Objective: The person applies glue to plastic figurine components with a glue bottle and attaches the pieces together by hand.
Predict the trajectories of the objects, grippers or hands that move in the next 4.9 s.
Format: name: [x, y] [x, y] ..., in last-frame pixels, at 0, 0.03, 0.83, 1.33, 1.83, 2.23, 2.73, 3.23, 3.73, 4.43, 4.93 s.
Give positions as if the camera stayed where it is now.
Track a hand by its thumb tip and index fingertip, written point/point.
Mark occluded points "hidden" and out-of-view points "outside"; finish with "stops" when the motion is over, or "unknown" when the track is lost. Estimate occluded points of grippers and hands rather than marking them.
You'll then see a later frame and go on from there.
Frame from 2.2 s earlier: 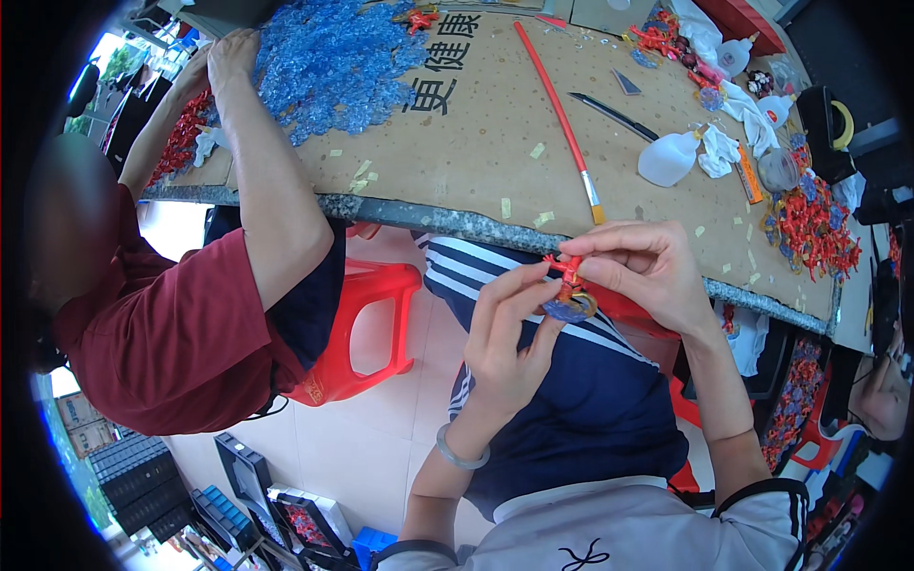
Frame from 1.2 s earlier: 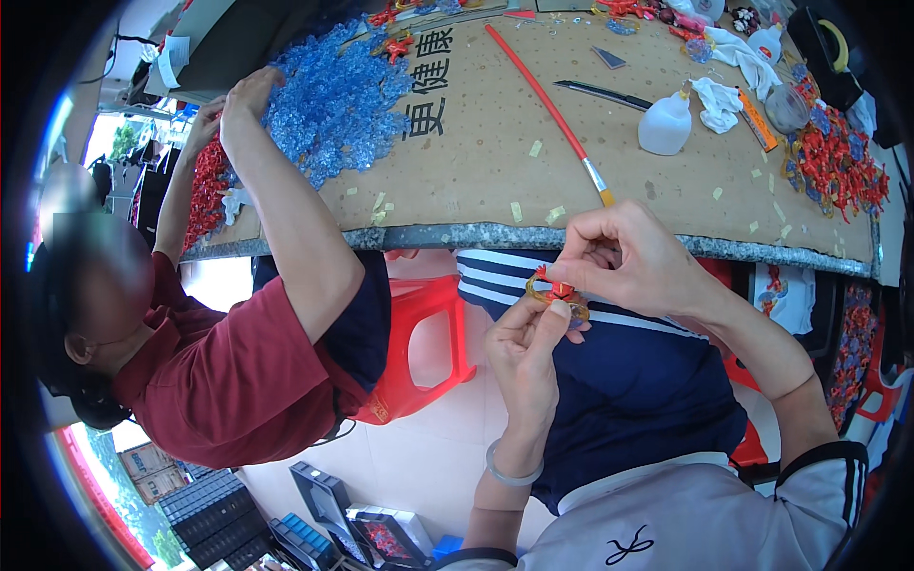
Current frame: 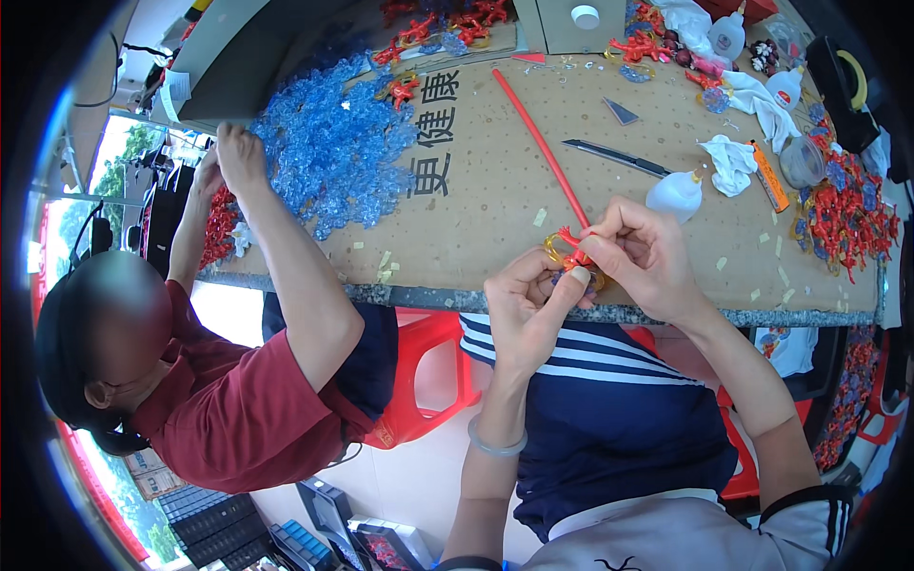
red plastic figurine with gold rings and blue base: [576, 258] [576, 260] [577, 252] [576, 247] [575, 248] [575, 250] [581, 249] [580, 245] [581, 245] [582, 249] [576, 239]
left hand: [580, 270]/[584, 263] [580, 271]/[584, 264] [578, 268]/[576, 249] [577, 261]/[573, 247] [572, 263]/[570, 253] [573, 266]/[573, 254] [576, 262]/[572, 250] [581, 259]/[572, 243] [585, 260]/[576, 242] [586, 264]/[577, 252] [567, 251]/[579, 253]
right hand: [592, 243]/[598, 250] [592, 244]/[597, 251] [596, 243]/[590, 231] [595, 239]/[591, 227] [593, 245]/[590, 231] [591, 248]/[591, 235] [599, 250]/[595, 232] [599, 254]/[593, 228] [598, 252]/[592, 227] [600, 256]/[591, 231] [597, 252]/[583, 217]

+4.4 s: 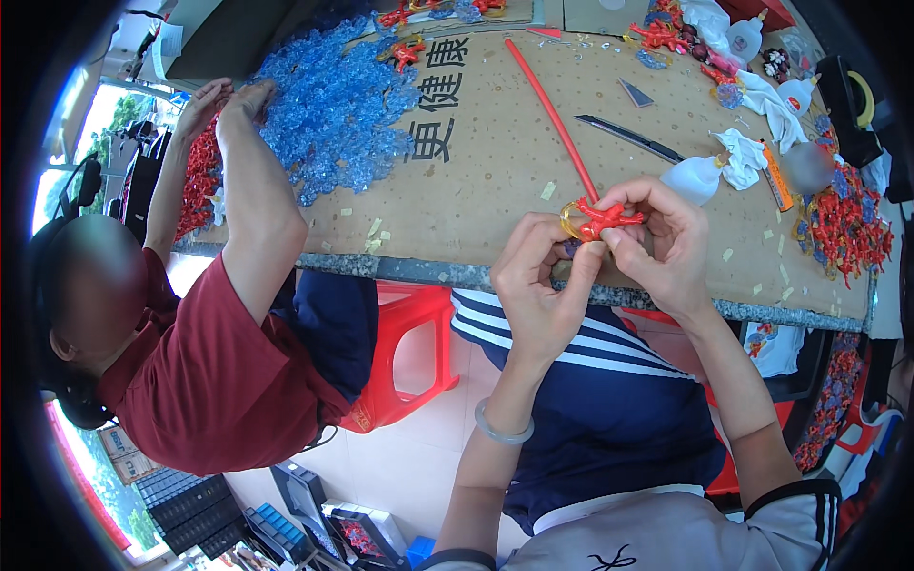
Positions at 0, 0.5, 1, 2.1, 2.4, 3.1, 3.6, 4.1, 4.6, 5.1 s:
red plastic figurine with gold rings and blue base: [593, 226] [588, 214] [588, 212] [594, 213] [591, 227] [581, 223] [573, 221] [565, 231] [577, 239] [579, 245]
left hand: [596, 242]/[587, 228] [579, 226]/[590, 229] [579, 222]/[593, 233] [583, 221]/[596, 232] [590, 233]/[592, 230] [583, 231]/[589, 227] [557, 224]/[540, 166] [539, 232]/[537, 181] [567, 271]/[565, 199] [574, 279]/[566, 208]
right hand: [612, 234]/[604, 207] [608, 230]/[596, 192] [607, 227]/[597, 192] [625, 196]/[595, 176] [605, 212]/[592, 198] [599, 210]/[585, 196] [622, 210]/[578, 178] [568, 292]/[568, 188] [575, 281]/[587, 207] [575, 287]/[587, 211]

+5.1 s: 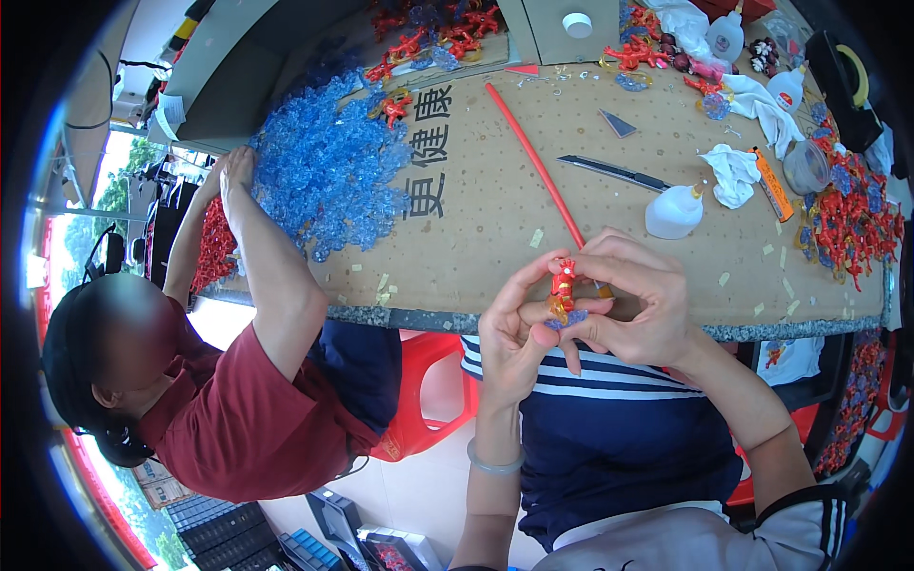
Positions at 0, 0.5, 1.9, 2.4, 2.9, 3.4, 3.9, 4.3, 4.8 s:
red plastic figurine with gold rings and blue base: [563, 293] [566, 298] [571, 389] [566, 396] [555, 409] [575, 412] [572, 409] [539, 400] [491, 402]
left hand: [552, 331]/[554, 252] [562, 340]/[554, 251] [578, 405]/[530, 350] [552, 410]/[541, 343] [561, 418]/[536, 360] [591, 419]/[565, 360] [574, 413]/[558, 351] [539, 409]/[526, 349] [481, 409]/[472, 350]
right hand: [563, 331]/[567, 261] [579, 320]/[569, 269] [591, 365]/[574, 345] [575, 372]/[587, 383] [560, 390]/[575, 389] [585, 405]/[608, 401] [569, 389]/[601, 391] [539, 356]/[558, 384] [526, 385]/[496, 380]

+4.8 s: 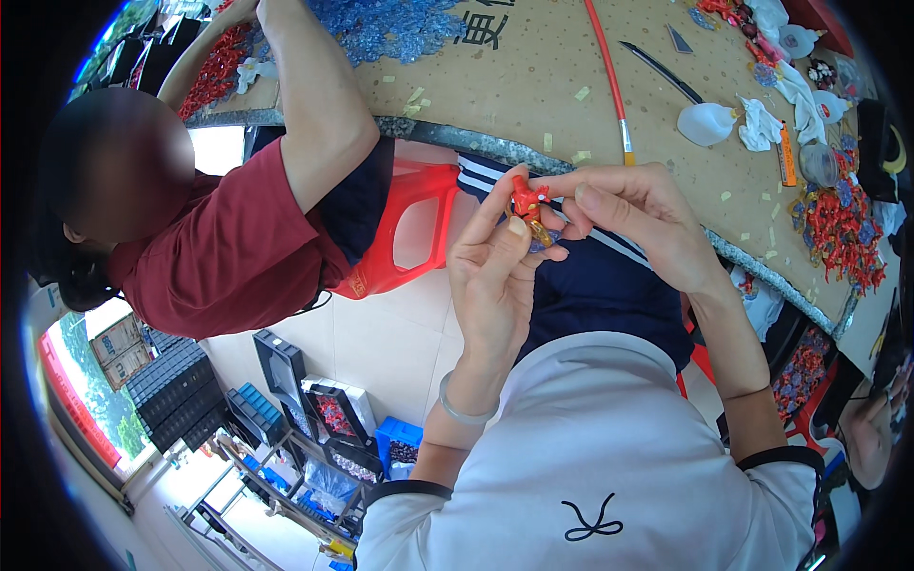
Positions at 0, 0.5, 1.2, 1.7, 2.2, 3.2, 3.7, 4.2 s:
red plastic figurine with gold rings and blue base: [528, 211] [524, 213] [519, 212] [517, 212] [517, 213] [520, 206] [552, 190] [475, 210]
left hand: [517, 216]/[512, 164] [498, 217]/[522, 165] [502, 218]/[506, 163] [513, 218]/[505, 167] [513, 221]/[505, 167] [510, 216]/[503, 163] [529, 211]/[526, 161] [488, 222]/[481, 179]
right hand: [579, 195]/[539, 191] [590, 186]/[555, 180] [580, 195]/[554, 191] [575, 197]/[551, 196] [570, 201]/[546, 200] [569, 200]/[547, 198] [584, 192]/[571, 193] [564, 222]/[543, 210]

